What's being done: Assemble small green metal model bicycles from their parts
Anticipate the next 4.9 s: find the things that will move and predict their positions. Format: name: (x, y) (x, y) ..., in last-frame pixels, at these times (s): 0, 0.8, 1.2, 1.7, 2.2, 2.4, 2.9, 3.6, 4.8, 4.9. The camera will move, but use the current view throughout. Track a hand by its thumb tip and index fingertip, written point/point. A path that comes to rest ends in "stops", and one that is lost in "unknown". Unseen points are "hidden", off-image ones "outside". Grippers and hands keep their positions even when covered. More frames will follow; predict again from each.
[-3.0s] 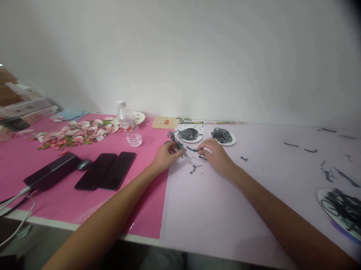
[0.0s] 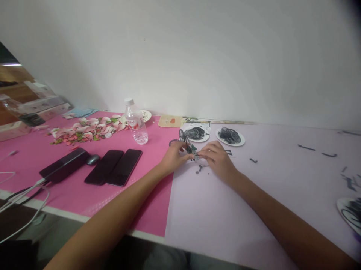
small black pedal crank: (200, 154) (202, 154) (203, 154) (204, 154) (205, 155) (205, 155) (206, 157) stops

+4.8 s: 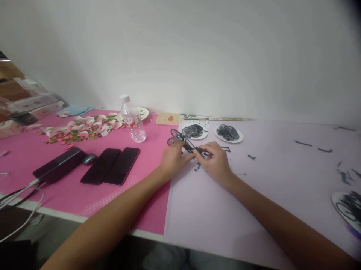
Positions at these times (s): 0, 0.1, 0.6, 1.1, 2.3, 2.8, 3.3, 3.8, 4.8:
green metal model bicycle: (189, 145) (190, 145) (195, 138) (196, 137) (195, 138) (196, 139) (195, 142) (193, 144) (192, 143)
left hand: (195, 153)/(187, 147) (196, 153)/(187, 146) (195, 148)/(189, 139) (191, 144)/(191, 145) (198, 153)/(194, 152) (195, 152)/(196, 147) (201, 158)/(202, 143) (193, 144)/(196, 147) (195, 150)/(194, 145)
right hand: (196, 150)/(196, 150) (197, 150)/(197, 150) (204, 141)/(202, 146) (205, 140)/(204, 145) (204, 141)/(202, 147) (204, 144)/(204, 143) (200, 149)/(199, 144) (202, 151)/(193, 141) (198, 153)/(196, 148)

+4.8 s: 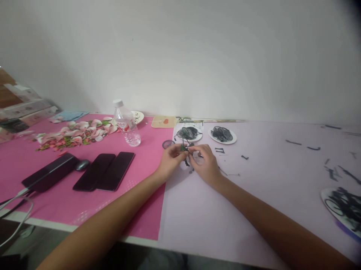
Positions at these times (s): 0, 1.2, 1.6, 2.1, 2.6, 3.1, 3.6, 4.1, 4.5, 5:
left hand: (189, 152)/(187, 147) (189, 153)/(187, 147) (188, 153)/(189, 149) (188, 154)/(191, 149) (187, 154)/(192, 151) (188, 155)/(193, 153) (188, 155)/(191, 154) stops

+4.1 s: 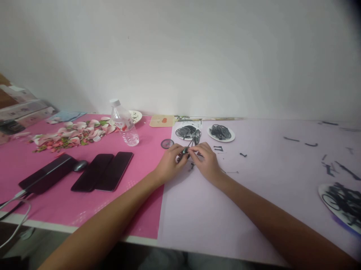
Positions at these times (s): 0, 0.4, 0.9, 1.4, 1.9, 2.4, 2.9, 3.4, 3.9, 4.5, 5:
small black pedal crank: (196, 154) (196, 154) (195, 154) (196, 153) (195, 152) (193, 151) (189, 152) (188, 151) (190, 150) hidden hidden
left hand: (186, 155)/(190, 155) (186, 155)/(189, 157) (186, 155)/(190, 155) (186, 154)/(191, 152) (184, 154)/(189, 149) (184, 151)/(186, 146) (184, 146)/(182, 143) (183, 146)/(181, 143) (186, 150)/(186, 145) (185, 152)/(187, 145) (188, 156)/(190, 147)

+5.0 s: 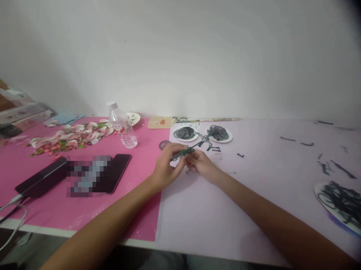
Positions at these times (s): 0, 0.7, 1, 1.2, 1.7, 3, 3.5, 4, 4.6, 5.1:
right hand: (185, 153)/(186, 158) (184, 155)/(186, 157) (188, 152)/(187, 150) (189, 149)/(188, 148) (190, 148)/(192, 149) (192, 147)/(187, 146) (192, 147)/(189, 146) (192, 147)/(191, 146) (191, 148)/(190, 148) (190, 150)/(190, 150)

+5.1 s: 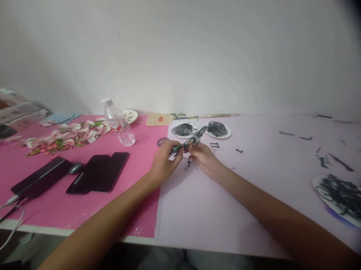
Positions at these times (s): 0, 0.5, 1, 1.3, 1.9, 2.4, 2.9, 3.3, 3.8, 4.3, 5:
green metal model bicycle: (188, 143) (187, 143) (188, 143) (188, 143) (187, 145) (186, 145) (185, 146) (183, 145) stops
left hand: (182, 150)/(181, 147) (181, 150)/(183, 147) (185, 152)/(186, 147) (184, 153)/(188, 146) (186, 154)/(186, 149) (188, 156)/(187, 149) (188, 155)/(187, 149) (186, 153)/(184, 148) (183, 149)/(182, 145) stops

